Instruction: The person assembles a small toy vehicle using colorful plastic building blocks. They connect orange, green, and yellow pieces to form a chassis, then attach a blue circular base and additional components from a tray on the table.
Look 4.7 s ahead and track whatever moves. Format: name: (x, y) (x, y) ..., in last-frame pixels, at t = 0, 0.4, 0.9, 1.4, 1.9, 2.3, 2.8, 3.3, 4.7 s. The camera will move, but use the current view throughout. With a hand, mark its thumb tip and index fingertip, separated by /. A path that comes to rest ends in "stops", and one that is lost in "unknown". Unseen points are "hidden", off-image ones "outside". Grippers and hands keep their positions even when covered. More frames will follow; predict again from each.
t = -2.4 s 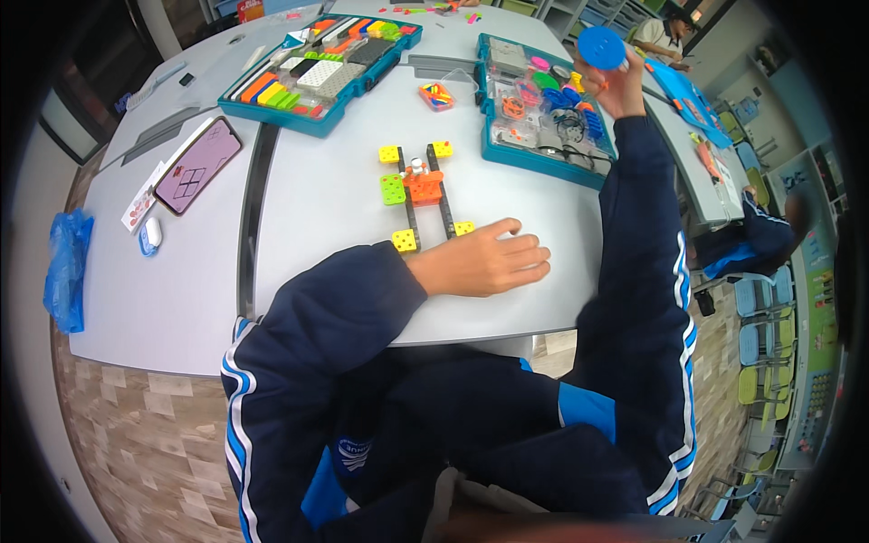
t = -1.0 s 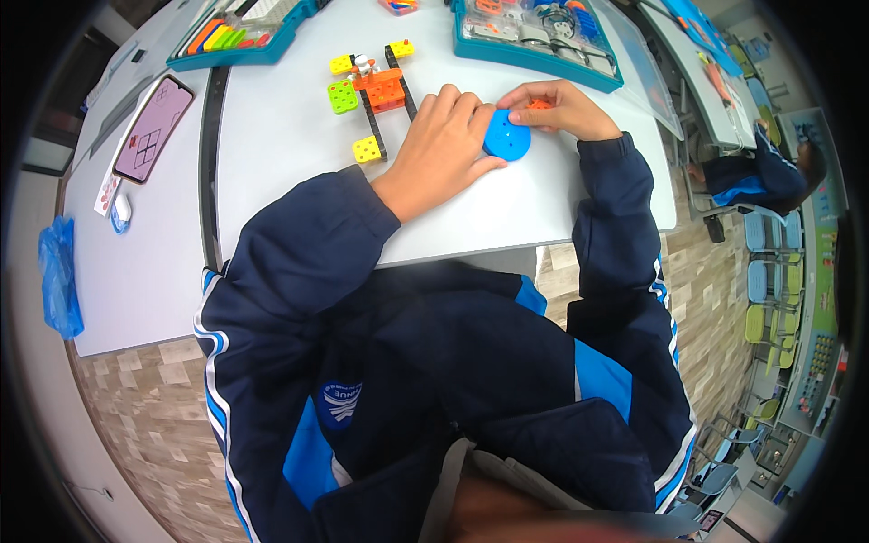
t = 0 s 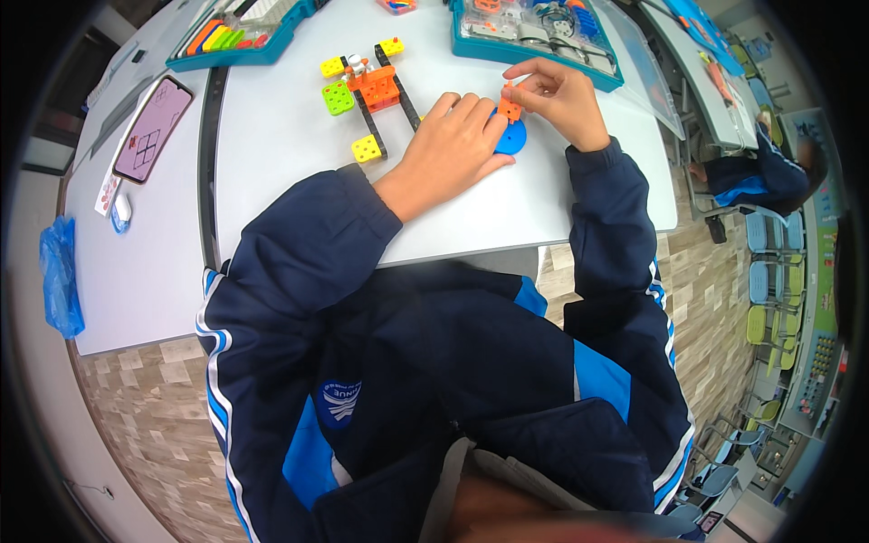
blue round disc: (508, 134) (491, 125) (480, 118) (482, 125) (486, 128) (486, 125) stops
orange connector pin: hidden hidden hidden hidden hidden hidden (489, 80) (478, 99) (476, 106)
left hand: (502, 161)/(495, 125) (494, 158)/(473, 124) (488, 146)/(463, 99) (485, 145)/(457, 106) (487, 143)/(463, 107) (486, 147)/(468, 105) (487, 146)/(475, 98) (487, 144)/(470, 102) (487, 149)/(478, 93)
right hand: (508, 91)/(508, 74) (510, 83)/(518, 78) (461, 21)/(465, 19) outside (408, 3)/outside outside (492, 87)/(484, 82) (484, 108)/(485, 98) (516, 50)/(499, 53)

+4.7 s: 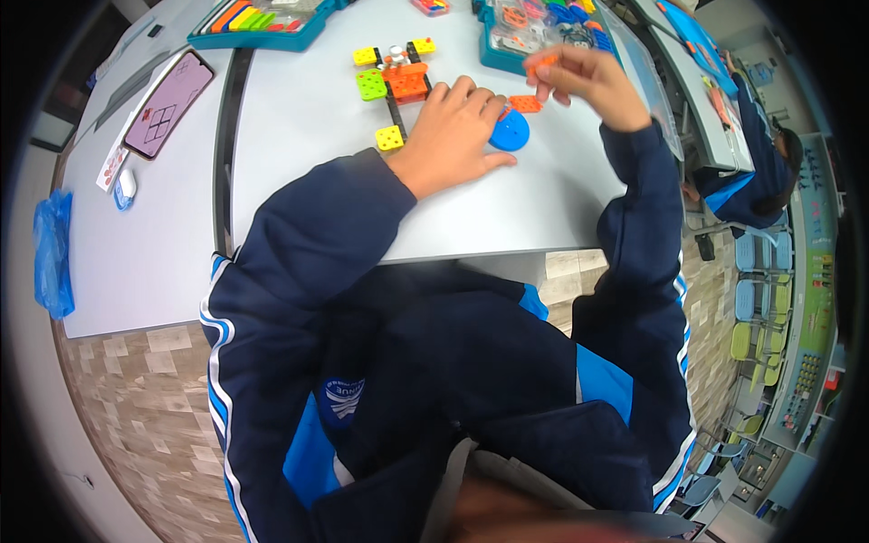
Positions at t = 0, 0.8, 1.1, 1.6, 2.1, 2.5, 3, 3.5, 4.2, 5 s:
orange connector pin: (546, 61) (525, 124) (523, 127) stops
left hand: (506, 157)/(503, 103) (500, 155)/(494, 116) (501, 154)/(495, 114) (501, 156)/(493, 118) (501, 158)/(497, 120) (504, 162)/(508, 123) (505, 163)/(509, 124) (508, 166)/(507, 124) (233, 4)/(226, 6) (251, 14)/(240, 8)
right hand: (545, 67)/(528, 67) (515, 131)/(525, 124) (511, 137)/(522, 130) (587, 58)/(582, 70) (596, 19)/(594, 14) (589, 7)/(589, 2) (591, 5)/(594, 3) (590, 1)/outside (621, 58)/(624, 44) (616, 61)/(621, 48)

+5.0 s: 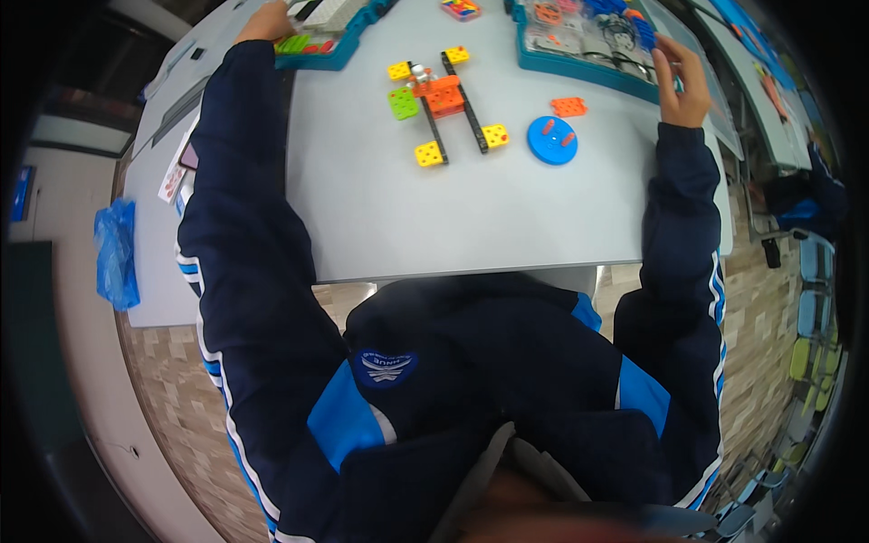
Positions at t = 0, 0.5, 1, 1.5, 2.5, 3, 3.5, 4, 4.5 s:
blue round disc: (553, 140) (553, 140) (553, 140) (553, 140) (558, 147) (560, 166) stops
yellow perforated plate: hidden hidden outside (598, 99) (568, 129) (571, 145) stops
left hand: (291, 33)/(278, 27) (285, 28)/(278, 20) outside (590, 144)/(583, 92) (564, 160)/(562, 106) (558, 157)/(564, 129) stops
right hand: (658, 53)/(661, 37) (654, 51)/(656, 36) (673, 58)/(638, 35) (610, 116)/(590, 100) (569, 142)/(571, 120) (574, 161)/(574, 135) (585, 160)/(579, 139) stops

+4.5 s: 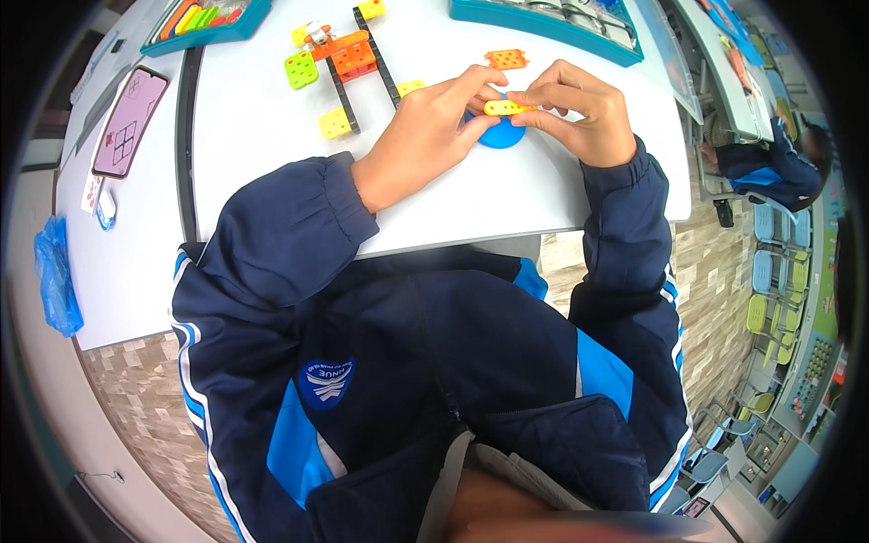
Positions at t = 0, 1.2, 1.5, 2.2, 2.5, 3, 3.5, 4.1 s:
yellow perforated plate: (508, 107) (400, 97) (184, 1) hidden hidden hidden hidden hidden
left hand: (494, 118)/(504, 81) (365, 103)/(371, 86) (179, 8)/(174, 11) (204, 8)/(186, 17) (194, 18)/(188, 16) (222, 5)/(214, 2) (211, 0)/(208, 1) outside
right hand: (522, 118)/(516, 96) (475, 102)/(475, 68) (618, 67)/(606, 52) (605, 75)/(599, 61) (602, 73)/(594, 62) (607, 72)/(595, 63) (622, 74)/(606, 62) (626, 82)/(610, 66)

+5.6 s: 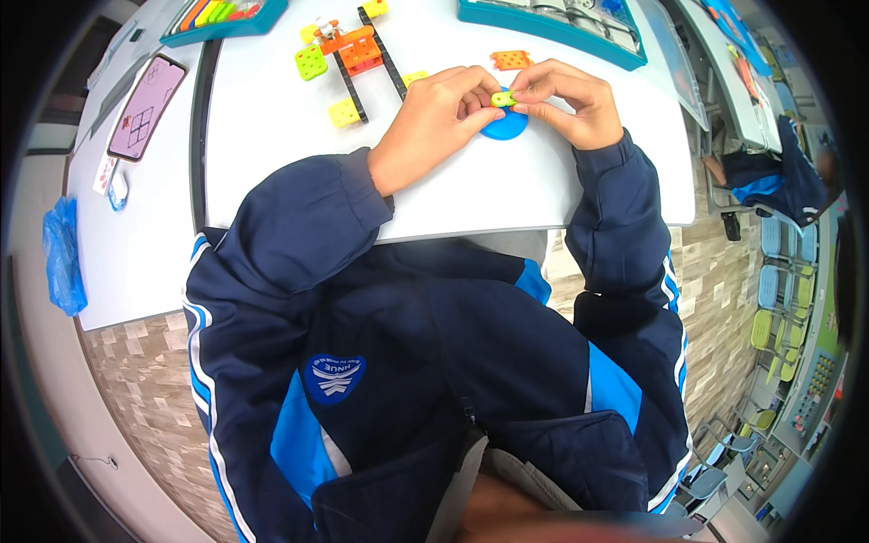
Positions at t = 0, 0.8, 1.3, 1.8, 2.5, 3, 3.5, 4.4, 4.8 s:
small orange perforated block: (511, 60) (511, 60) (512, 57) (528, 60) (523, 87) (521, 84) outside (609, 4) (602, 8)
lime green perforated plate: (504, 99) (510, 102) (508, 103) (509, 106) (510, 107) (508, 106) (509, 114) (512, 119) (513, 120)
left hand: (502, 116)/(496, 95) (501, 116)/(497, 97) (508, 122)/(497, 103) (511, 123)/(499, 105) (510, 122)/(508, 105) (508, 123)/(506, 100) (507, 128)/(512, 108) (508, 132)/(514, 115) (508, 134)/(515, 117)
right hand: (524, 107)/(521, 101) (525, 110)/(518, 95) (510, 66)/(526, 48) (541, 51)/(530, 35) (532, 84)/(519, 64) (522, 69)/(518, 52) outside (616, 6)/outside (608, 6)/outside

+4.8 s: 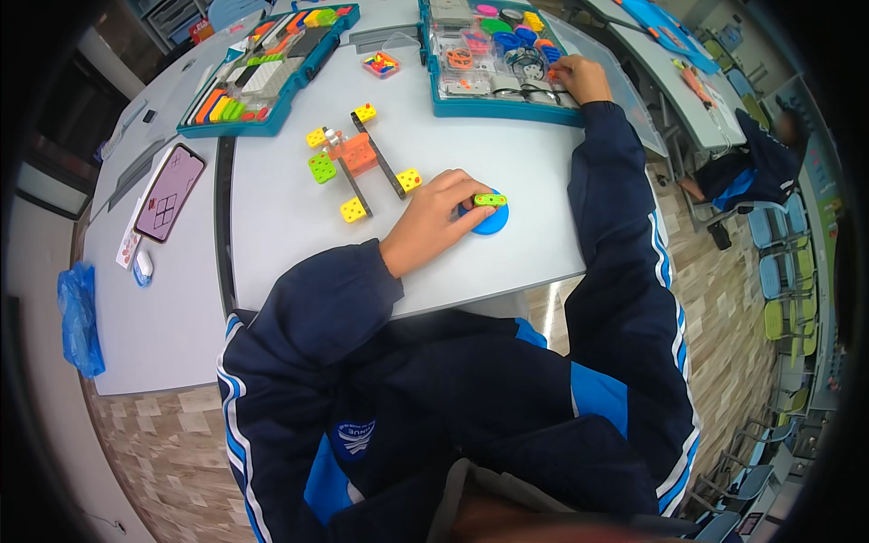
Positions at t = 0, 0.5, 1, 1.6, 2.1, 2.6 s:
right hand: (557, 69)/(553, 63) (556, 69)/(554, 64) (558, 67)/(560, 61) (575, 56)/(572, 49) (559, 42)/(554, 36) (556, 42)/(552, 37)

